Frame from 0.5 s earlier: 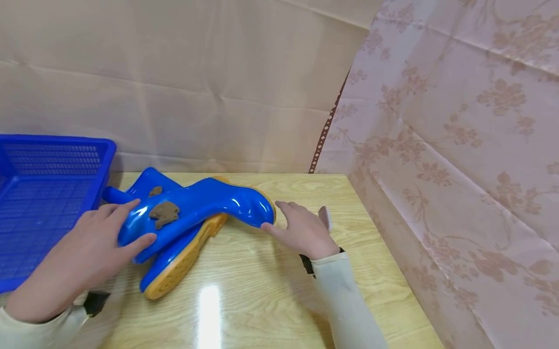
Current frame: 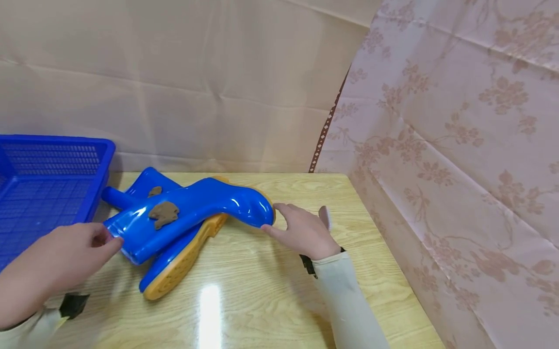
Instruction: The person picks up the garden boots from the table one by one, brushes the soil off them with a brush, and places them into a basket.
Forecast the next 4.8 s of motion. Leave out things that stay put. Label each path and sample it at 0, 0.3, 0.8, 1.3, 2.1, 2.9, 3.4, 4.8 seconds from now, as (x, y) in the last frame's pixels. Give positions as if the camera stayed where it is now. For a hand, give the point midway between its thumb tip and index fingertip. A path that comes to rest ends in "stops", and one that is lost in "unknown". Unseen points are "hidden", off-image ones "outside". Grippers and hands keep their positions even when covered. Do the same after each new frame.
blue rubber boot with yellow sole: (194, 204) (193, 204) (194, 204) (198, 194) (200, 191) (201, 191) (201, 191) (208, 194)
brown clump of soil: (163, 213) (164, 214) (163, 213) (171, 189) (175, 184) (175, 183) (175, 182) (180, 189)
left hand: (122, 247) (129, 254) (127, 252) (132, 210) (150, 198) (151, 196) (140, 193) (164, 215)

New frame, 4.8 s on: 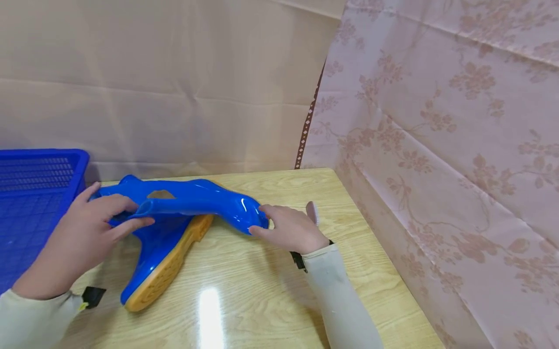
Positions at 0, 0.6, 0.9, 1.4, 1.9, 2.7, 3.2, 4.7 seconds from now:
blue rubber boot with yellow sole: (190, 198) (186, 208) (187, 208) (193, 211) (194, 211) (192, 211) hidden (169, 181)
brown clump of soil: (161, 195) (156, 218) (158, 219) (175, 220) (177, 223) (174, 226) hidden (156, 171)
left hand: (143, 223) (111, 228) (108, 224) (138, 223) (134, 223) (167, 222) unknown

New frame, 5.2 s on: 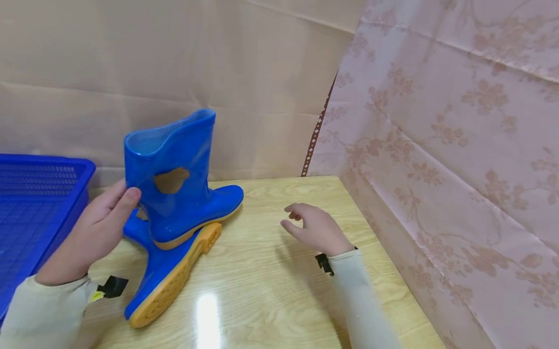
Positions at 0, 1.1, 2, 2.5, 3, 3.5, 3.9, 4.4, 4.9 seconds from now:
pink scrubbing brush: hidden (315, 224) (288, 172) (251, 166) (231, 183) (214, 195) stops

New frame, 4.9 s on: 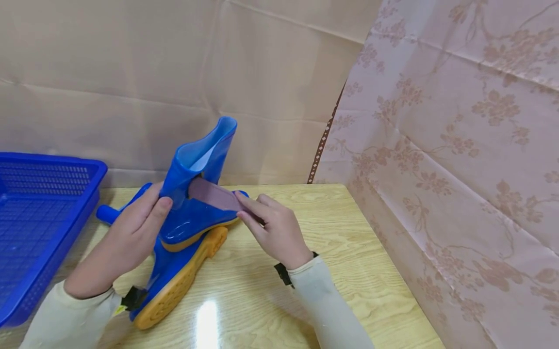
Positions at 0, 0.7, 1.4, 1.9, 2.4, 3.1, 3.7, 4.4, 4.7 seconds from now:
pink scrubbing brush: (224, 199) (226, 199) (226, 199) (230, 200) (230, 201) (228, 199) (225, 199) (226, 206) (233, 206)
brown clump of soil: (192, 187) (194, 186) (196, 186) (201, 189) (202, 190) (199, 187) (197, 188) (202, 196) (206, 198)

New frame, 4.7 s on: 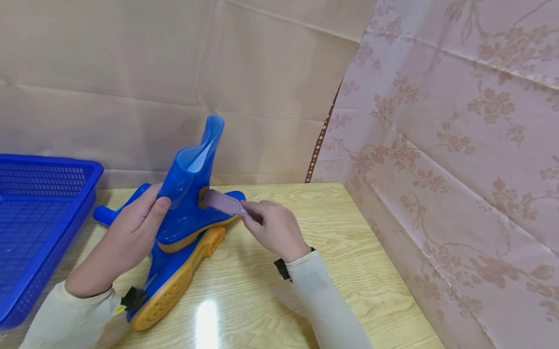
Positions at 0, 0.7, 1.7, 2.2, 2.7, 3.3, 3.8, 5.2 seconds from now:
brown clump of soil: (203, 198) (203, 199) (204, 199) (205, 200) (202, 202) (215, 213) (225, 222) (238, 230)
left hand: (174, 189) (176, 192) (180, 195) (179, 194) (182, 200) stops

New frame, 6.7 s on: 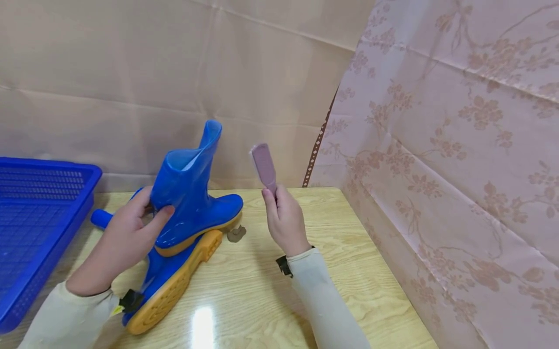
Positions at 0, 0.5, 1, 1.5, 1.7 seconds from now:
blue rubber boot with yellow sole: (190, 199) (187, 193) (187, 186) (167, 196) (160, 200)
pink scrubbing brush: (266, 172) (269, 169) (279, 167) (258, 176) (246, 182)
left hand: (173, 196) (168, 177) (152, 156) (124, 179) (119, 186)
right hand: (267, 195) (271, 196) (278, 193) (262, 201) (254, 204)

